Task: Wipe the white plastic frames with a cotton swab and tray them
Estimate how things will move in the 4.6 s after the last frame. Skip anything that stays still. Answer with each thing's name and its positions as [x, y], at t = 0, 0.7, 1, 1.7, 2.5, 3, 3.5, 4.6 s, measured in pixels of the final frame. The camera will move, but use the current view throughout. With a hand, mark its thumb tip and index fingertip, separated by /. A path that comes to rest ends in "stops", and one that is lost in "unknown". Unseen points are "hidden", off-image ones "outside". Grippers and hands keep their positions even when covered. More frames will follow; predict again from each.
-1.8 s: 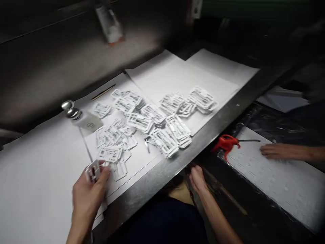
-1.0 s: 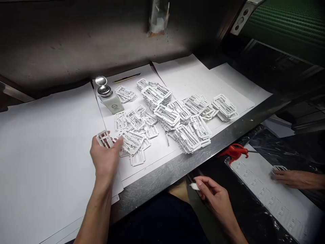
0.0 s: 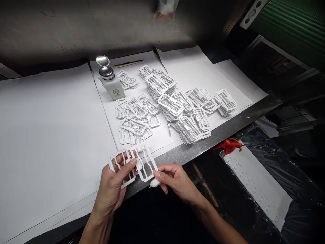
white cotton swab: [155, 183] [159, 143] [161, 165] [152, 178] [153, 159] [153, 147] [145, 149] [153, 163]
bunch of white plastic frames: [122, 167] [126, 168] [121, 165] [122, 166] [123, 168] [132, 169] [127, 168] [119, 164]
white plastic frame: [144, 161] [148, 166] [143, 162] [139, 163] [138, 161] [133, 165] [134, 163] [129, 157]
right hand: [158, 172]/[155, 180] [158, 144]/[155, 141] [159, 164]/[154, 162] [153, 179]/[148, 176] [149, 182]/[151, 187] [151, 153]/[147, 145] [148, 152]/[143, 149] [151, 167]/[145, 166]

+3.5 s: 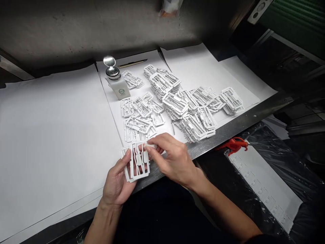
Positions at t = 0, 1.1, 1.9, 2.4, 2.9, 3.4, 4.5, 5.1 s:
white cotton swab: [151, 146] [159, 160] [151, 175] [159, 166] [150, 159] [142, 136] [136, 142] [157, 161]
bunch of white plastic frames: [133, 165] [126, 160] [129, 159] [128, 159] [113, 158] [115, 153] [119, 160] [116, 159]
white plastic frame: [139, 160] [134, 155] [136, 155] [149, 145] hidden hidden hidden hidden
white plastic frame: hidden hidden hidden hidden [142, 141] [141, 141] [140, 158] [137, 152]
left hand: [131, 151]/[140, 144] [124, 147]/[134, 141] [126, 147]/[136, 141] [115, 144]/[137, 139] [121, 150]/[125, 140] [126, 143]/[126, 138] [134, 153]/[133, 144] [130, 151]/[128, 143]
right hand: [154, 149]/[149, 146] [156, 164]/[151, 163] [151, 170]/[152, 175] [157, 157]/[158, 165] [148, 151]/[146, 150] [142, 129]/[142, 134] [137, 143]/[133, 137] [154, 161]/[151, 160]

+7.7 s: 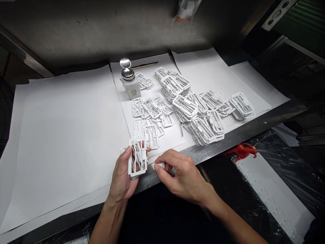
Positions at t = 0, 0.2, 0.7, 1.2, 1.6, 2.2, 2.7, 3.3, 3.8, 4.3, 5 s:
white cotton swab: [159, 165] [155, 164] [153, 160] [157, 155] [151, 172] [144, 179] [158, 155] [159, 170] [163, 177] [158, 147] [167, 164]
bunch of white plastic frames: [136, 160] [135, 160] [132, 160] [133, 158] [131, 157] [129, 160] [135, 139] [132, 150] [135, 162] [137, 163] [127, 160]
white plastic frame: [138, 157] [138, 157] [141, 159] [143, 158] [145, 159] [132, 160] hidden hidden hidden hidden hidden
white plastic frame: [152, 136] [152, 136] [152, 136] [152, 136] [152, 136] [152, 136] [152, 137] [155, 142] [154, 165] [156, 165] [146, 155]
left hand: [131, 147]/[141, 144] [132, 148]/[143, 144] [139, 150]/[145, 143] [142, 152]/[145, 143] [144, 150]/[144, 144] [130, 148]/[136, 143] [146, 140]/[143, 139] [148, 148]/[143, 140] [150, 158]/[149, 153] [152, 160]/[151, 152] [142, 153]/[139, 147]
right hand: [159, 168]/[155, 169] [156, 165]/[151, 164] [155, 158]/[152, 157] [157, 156]/[154, 156] [149, 174]/[153, 176] [146, 167]/[146, 172] [158, 148]/[159, 140] [158, 161]/[155, 152] [160, 169]/[163, 175] [162, 148]/[159, 145] [166, 166]/[164, 167]

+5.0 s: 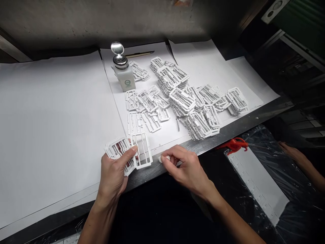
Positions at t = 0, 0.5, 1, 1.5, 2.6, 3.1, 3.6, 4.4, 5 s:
white cotton swab: [164, 159] [156, 164] [158, 161] [150, 159] [137, 136] [139, 146] [142, 143] [144, 153] [145, 173]
bunch of white plastic frames: [121, 155] [126, 148] [127, 154] [129, 154] [132, 160] [126, 157] [125, 156] [120, 153] [116, 150]
white plastic frame: [142, 150] [144, 149] [129, 151] [129, 151] [131, 156] [132, 157] [135, 159] [136, 154] [133, 149]
left hand: [137, 148]/[134, 142] [142, 148]/[138, 142] [120, 142]/[135, 137] [120, 142]/[134, 138] [119, 143]/[136, 139] [128, 142]/[136, 138] [137, 148]/[137, 137] [136, 147]/[131, 136] [134, 143]/[127, 135]
right hand: [163, 160]/[160, 162] [153, 166]/[154, 171] [158, 164]/[155, 158] [150, 163]/[145, 156] [136, 138]/[132, 133] [139, 149]/[133, 144] [142, 144]/[137, 141] [144, 156]/[139, 153] [144, 166]/[148, 172]

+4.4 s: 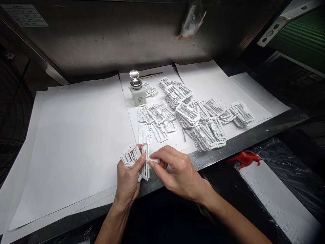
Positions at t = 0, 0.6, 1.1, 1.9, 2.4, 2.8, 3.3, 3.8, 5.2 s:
white cotton swab: [153, 161] [154, 180] [159, 175] [155, 177] [165, 146] [162, 145] [169, 157] [170, 161] hidden
white plastic frame: [159, 132] [159, 132] [159, 132] [159, 132] [159, 132] [157, 131] [156, 142] [153, 161] [151, 159]
left hand: [146, 155]/[142, 145] [144, 152]/[139, 144] [135, 150]/[141, 146] [143, 157]/[143, 148] [140, 153]/[139, 146] [141, 151]/[139, 146] [142, 153]/[141, 146] [148, 160]/[146, 153] [146, 156]/[145, 151]
right hand: [154, 163]/[149, 160] [154, 173]/[156, 180] [157, 164]/[157, 172] [153, 165]/[153, 171] [166, 139]/[168, 140] [162, 138]/[165, 137] [161, 148]/[165, 154] [169, 153]/[168, 157] [155, 177]/[151, 176]

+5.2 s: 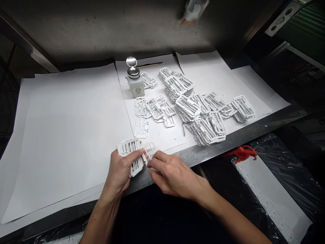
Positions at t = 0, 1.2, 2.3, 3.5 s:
white cotton swab: hidden [164, 158] [156, 152] [160, 166]
right hand: [154, 171]/[150, 170] [163, 159]/[163, 157] [156, 155]/[152, 152] [155, 165]/[159, 170]

